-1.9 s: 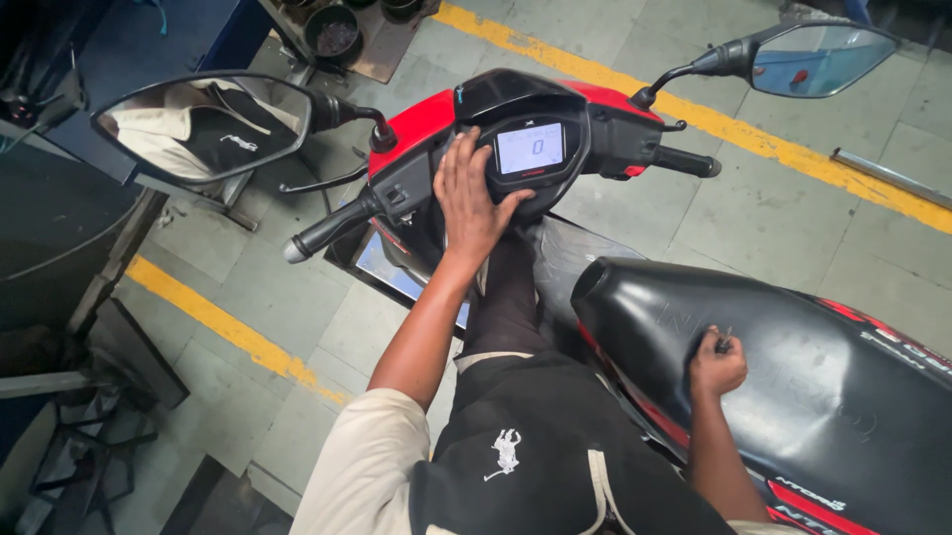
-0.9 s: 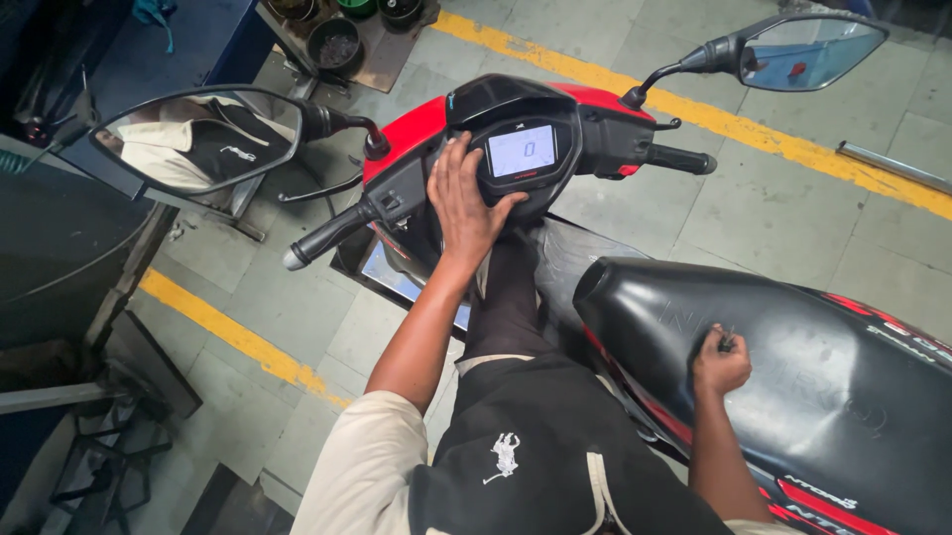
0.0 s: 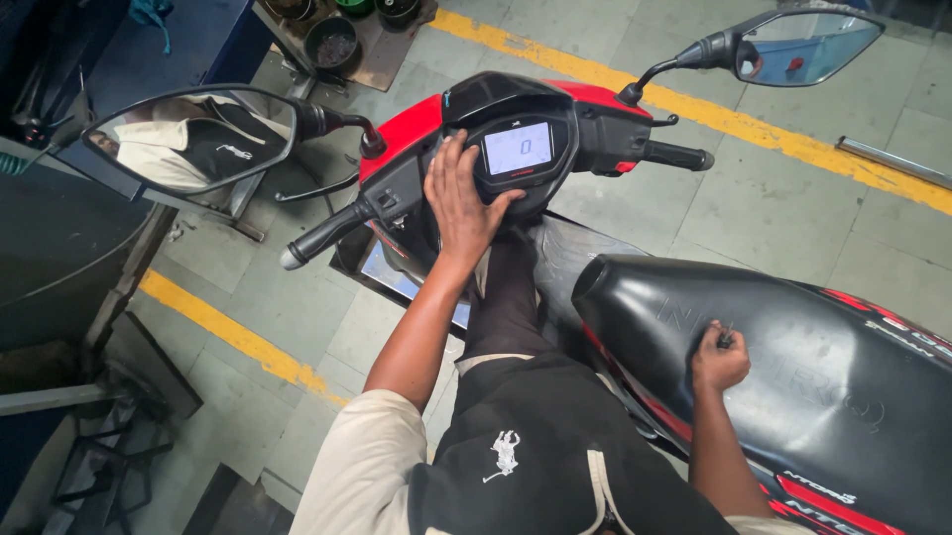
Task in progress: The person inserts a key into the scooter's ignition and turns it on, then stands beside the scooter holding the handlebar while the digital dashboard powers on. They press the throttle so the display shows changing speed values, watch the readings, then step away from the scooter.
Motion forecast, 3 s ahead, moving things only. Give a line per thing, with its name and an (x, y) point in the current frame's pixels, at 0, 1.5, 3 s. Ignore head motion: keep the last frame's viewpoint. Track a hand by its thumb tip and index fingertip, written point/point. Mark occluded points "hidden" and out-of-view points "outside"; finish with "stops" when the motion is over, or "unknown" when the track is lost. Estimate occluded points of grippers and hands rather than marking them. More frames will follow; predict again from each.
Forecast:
left hand: (521, 194)/(471, 147) (449, 404)/(440, 402) (202, 468)/(211, 468)
right hand: (715, 319)/(718, 334) (638, 346)/(655, 347) (205, 186)/(217, 196)

